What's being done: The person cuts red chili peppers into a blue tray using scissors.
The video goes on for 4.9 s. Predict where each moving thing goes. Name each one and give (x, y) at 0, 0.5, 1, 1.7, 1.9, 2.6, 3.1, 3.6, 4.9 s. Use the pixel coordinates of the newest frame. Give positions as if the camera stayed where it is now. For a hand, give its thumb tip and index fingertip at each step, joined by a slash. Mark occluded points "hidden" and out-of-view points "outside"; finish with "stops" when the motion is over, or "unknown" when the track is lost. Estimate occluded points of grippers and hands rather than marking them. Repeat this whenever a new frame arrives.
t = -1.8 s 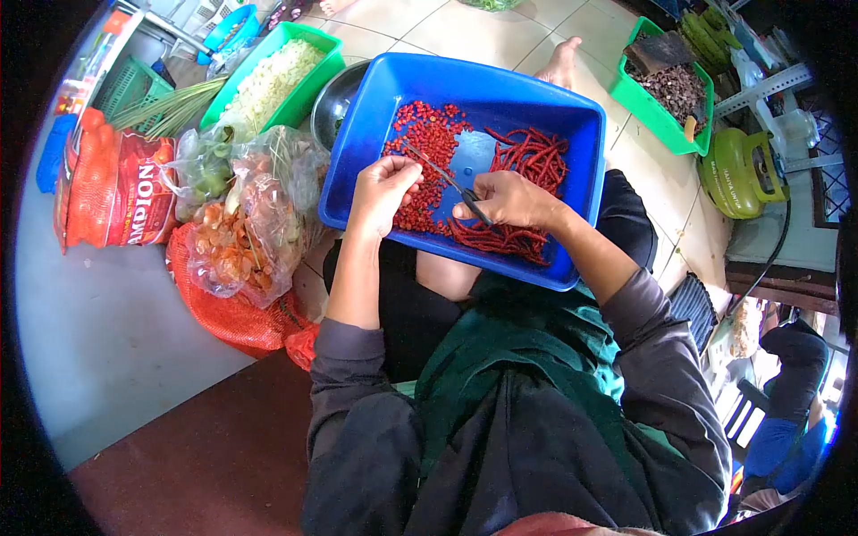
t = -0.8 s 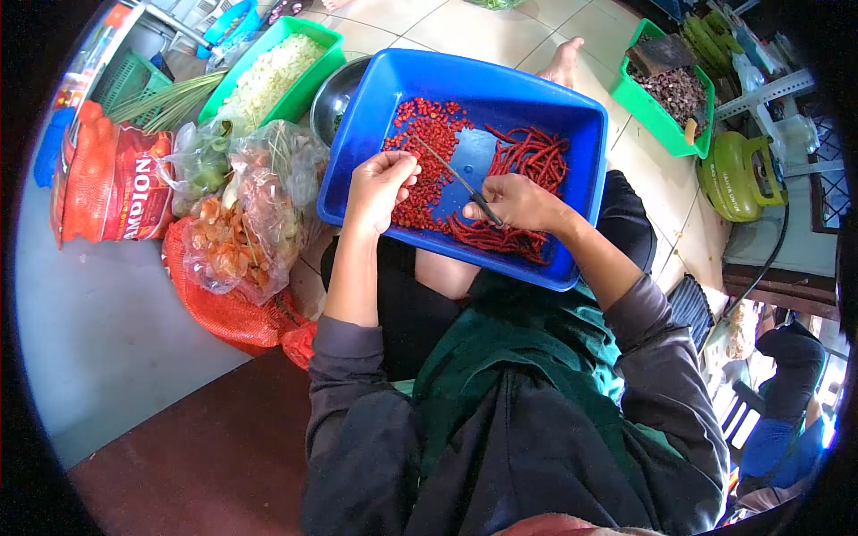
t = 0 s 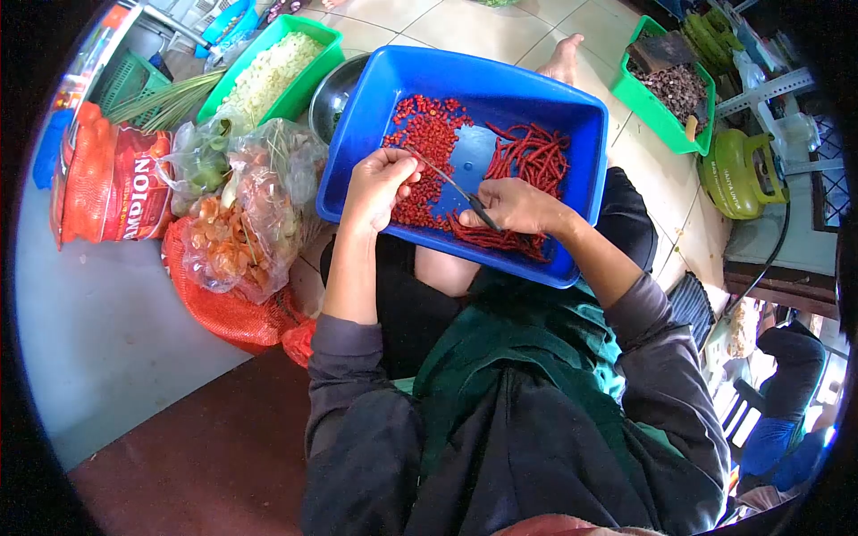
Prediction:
black-handled scissors: (463, 193) (460, 188) (466, 183) (469, 186) (461, 192) (465, 185) (463, 185) (461, 185) (472, 159)
left hand: (413, 159)/(411, 158) (416, 163)/(418, 163) (415, 162)/(416, 164) (415, 159)/(415, 159) (414, 162)/(413, 162) (412, 159)/(413, 161) (411, 157)/(412, 158) (410, 157)/(411, 158) (395, 147)/(390, 146)
right hand: (460, 221)/(496, 217) (461, 218)/(498, 209) (466, 213)/(502, 206) (469, 214)/(506, 207) (464, 220)/(503, 212) (464, 215)/(500, 206) (463, 215)/(497, 207) (462, 215)/(498, 206) (476, 192)/(508, 193)

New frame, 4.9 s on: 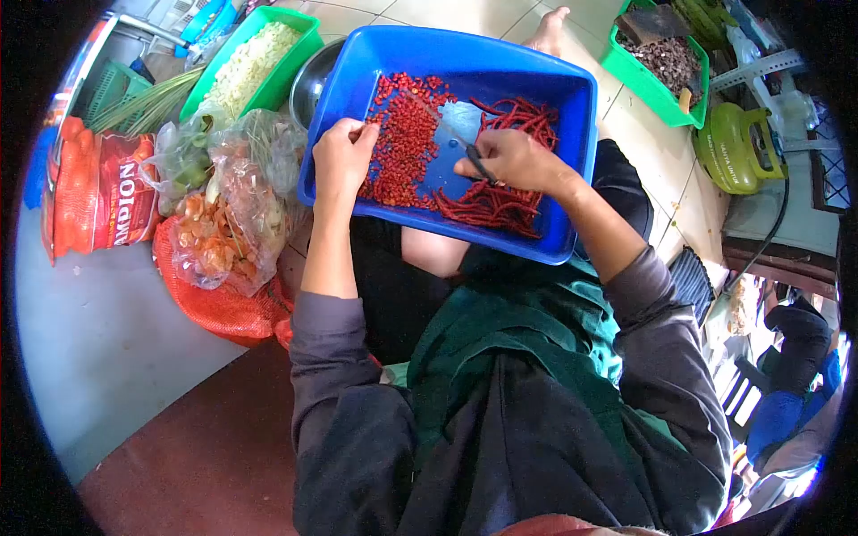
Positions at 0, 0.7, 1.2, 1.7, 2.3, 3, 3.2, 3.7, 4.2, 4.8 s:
black-handled scissors: (453, 135) (507, 132) (502, 131) (498, 141) (450, 166) (441, 166) stops
red chili peppers: hidden hidden hidden (432, 145) (401, 144) (391, 149) stops
left hand: (373, 128)/(369, 127) (450, 202)/(449, 194) (455, 218)/(450, 205) (431, 134)/(434, 137) (401, 142)/(406, 138) (393, 140)/(397, 139) (390, 137)/(394, 138) (388, 136)/(392, 138) stops
right hand: (459, 169)/(493, 168) (503, 164)/(535, 166) (497, 166)/(527, 167) (491, 174)/(519, 178) (448, 195)/(484, 193) (439, 195)/(476, 185) stops

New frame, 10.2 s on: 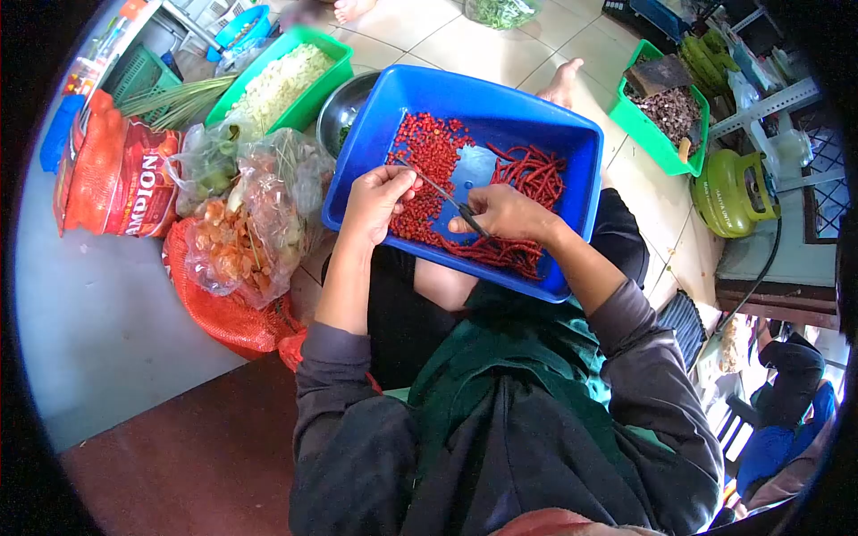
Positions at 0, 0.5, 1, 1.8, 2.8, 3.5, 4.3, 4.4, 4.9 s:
black-handled scissors: (452, 202) (459, 207) (457, 196) (458, 201) (453, 205) (454, 200) (458, 193) (469, 178) (555, 153)
left hand: (411, 173)/(412, 175) (409, 175)/(409, 174) (411, 177)/(408, 175) (408, 173)/(407, 171) (409, 175)/(399, 171) (412, 180)/(396, 168) (413, 180)/(390, 165) (406, 172)/(395, 166) (487, 233)/(480, 228)
right hand: (452, 229)/(484, 222) (456, 234)/(488, 227) (459, 226)/(492, 219) (459, 231)/(492, 224) (456, 233)/(488, 222) (460, 232)/(493, 219) (471, 222)/(497, 209) (478, 210)/(506, 201) (544, 178)/(568, 183)

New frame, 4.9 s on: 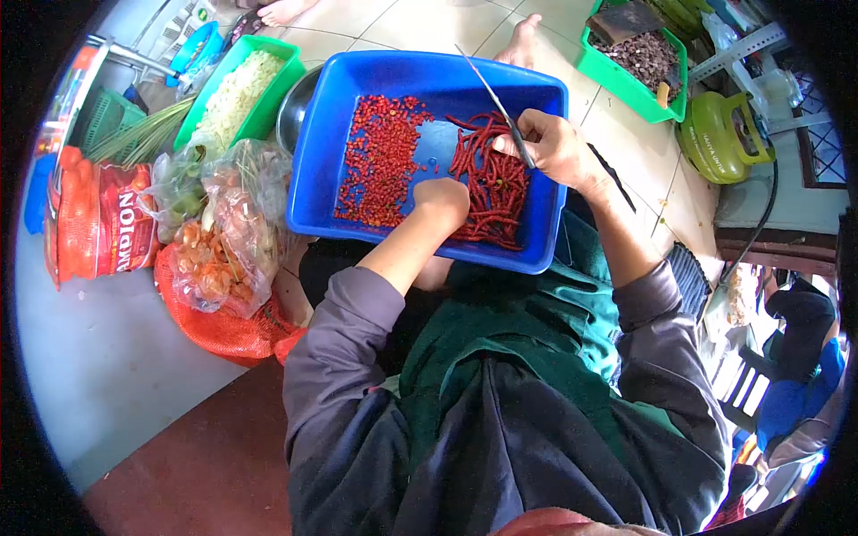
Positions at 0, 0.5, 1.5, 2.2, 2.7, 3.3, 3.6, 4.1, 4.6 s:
black-handled scissors: (504, 114) (473, 128) (407, 187) (398, 181) (395, 186) (395, 188) (393, 184) (393, 189) (396, 183)
red chili peppers: hidden (450, 175) (354, 167) stops
left hand: (455, 208)/(449, 204) (439, 183)/(433, 174) (355, 173)/(356, 164) (352, 171)/(353, 164) (350, 170)/(350, 165) (345, 168)/(346, 167) stops
right hand: (495, 143)/(526, 144) (472, 167)/(489, 150) (414, 221)/(443, 203) (402, 212)/(436, 196) (395, 217)/(433, 201) (396, 220)/(433, 204) (394, 214)/(430, 201) (393, 219)/(427, 204) (393, 212)/(430, 202)

